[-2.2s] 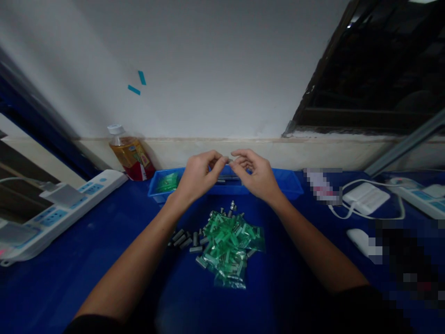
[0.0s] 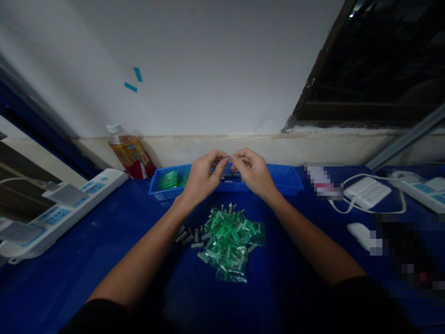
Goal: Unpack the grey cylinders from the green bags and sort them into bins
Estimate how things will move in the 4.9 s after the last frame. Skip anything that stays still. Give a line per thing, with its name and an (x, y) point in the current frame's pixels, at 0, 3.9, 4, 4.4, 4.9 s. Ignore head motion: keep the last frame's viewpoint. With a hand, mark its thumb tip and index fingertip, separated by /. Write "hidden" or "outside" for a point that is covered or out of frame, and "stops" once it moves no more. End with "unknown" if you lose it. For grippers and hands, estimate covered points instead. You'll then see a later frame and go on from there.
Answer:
right hand: (232, 158)/(232, 160) (232, 205)/(230, 210) (233, 204)/(231, 207) (232, 203)/(229, 207) (235, 217)/(231, 219)

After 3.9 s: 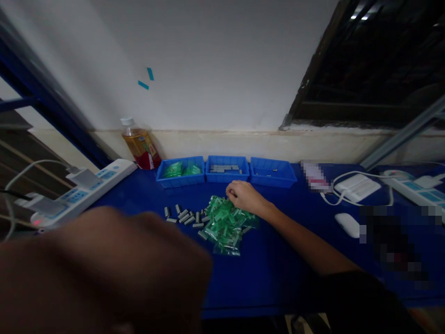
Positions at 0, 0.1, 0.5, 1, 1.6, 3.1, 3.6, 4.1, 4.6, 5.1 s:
green plastic bag: hidden hidden hidden hidden hidden hidden (212, 189) (226, 193) (181, 165) (186, 169)
right hand: (230, 193)/(228, 197) (231, 193)/(229, 195) (230, 191)/(227, 195) (232, 203)/(229, 205) (230, 208)/(230, 209) (230, 170)/(230, 171) (226, 201)/(223, 208) (237, 205)/(233, 206) (229, 215)/(223, 209) (231, 212)/(226, 208)

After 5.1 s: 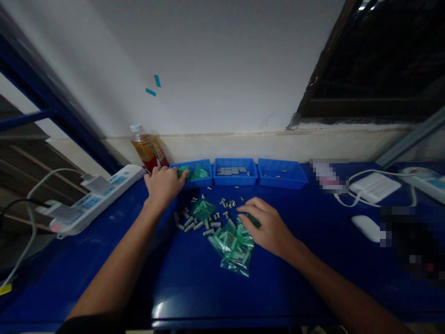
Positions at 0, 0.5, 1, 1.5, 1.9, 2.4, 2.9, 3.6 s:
green plastic bag: (203, 210) (203, 210) (202, 197) (246, 200) (240, 203) (250, 196) (192, 169) (191, 172)
left hand: (186, 173)/(178, 175) (199, 191)/(192, 188) (200, 196)/(200, 198) (235, 213)/(240, 212) (232, 194)/(233, 206) (247, 207)/(248, 200) (189, 163)/(187, 154) (220, 190)/(225, 191)
right hand: (242, 216)/(236, 213) (239, 220)/(235, 217) (239, 222)/(233, 220) (248, 200)/(245, 201) (250, 214)/(239, 207) (253, 200)/(248, 193) (248, 211)/(240, 197) (249, 207)/(244, 204)

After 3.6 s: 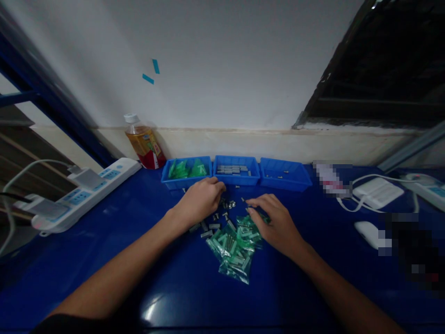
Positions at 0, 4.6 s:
left hand: (220, 190)/(225, 191) (246, 183)/(221, 202)
right hand: (251, 210)/(245, 206) (257, 151)/(252, 155)

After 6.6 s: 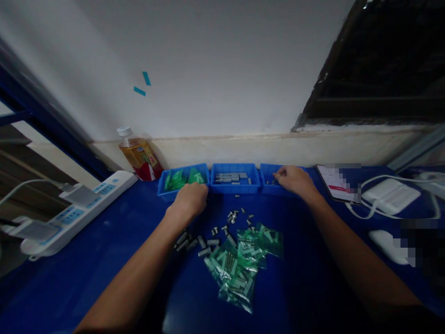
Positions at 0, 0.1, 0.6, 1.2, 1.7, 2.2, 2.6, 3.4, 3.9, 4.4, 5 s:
small metal screw: hidden hidden (235, 182) (275, 176) hidden hidden hidden hidden hidden hidden hidden
small metal screw: hidden hidden hidden hidden (238, 180) (234, 183) (238, 176) (270, 177) hidden hidden hidden
right hand: (276, 175)/(277, 178) (275, 171)/(277, 174) (237, 191)/(234, 186) (275, 175)/(277, 179) (247, 182)/(244, 179) (236, 190)/(235, 189) (242, 181)/(240, 182) (272, 177)/(274, 181) (236, 226)/(232, 222) (240, 232)/(238, 233) (270, 170)/(272, 174)

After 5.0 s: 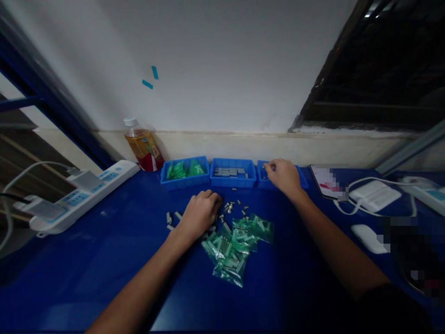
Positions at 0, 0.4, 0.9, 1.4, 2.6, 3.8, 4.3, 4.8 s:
small metal screw: hidden hidden hidden hidden hidden (236, 171) (263, 162) hidden
left hand: (219, 203)/(221, 204) (234, 173)/(232, 171) (235, 184)/(235, 185) (228, 201)/(230, 200) (239, 175)/(238, 178) (235, 170)/(232, 180) (237, 190)/(237, 189) (238, 184)/(237, 181)
right hand: (266, 166)/(267, 171) (255, 165)/(256, 161) (258, 159)/(261, 166) (256, 164)/(257, 169) (243, 176)/(242, 175) (242, 177)/(237, 175) (261, 164)/(262, 170) (249, 173)/(246, 173)

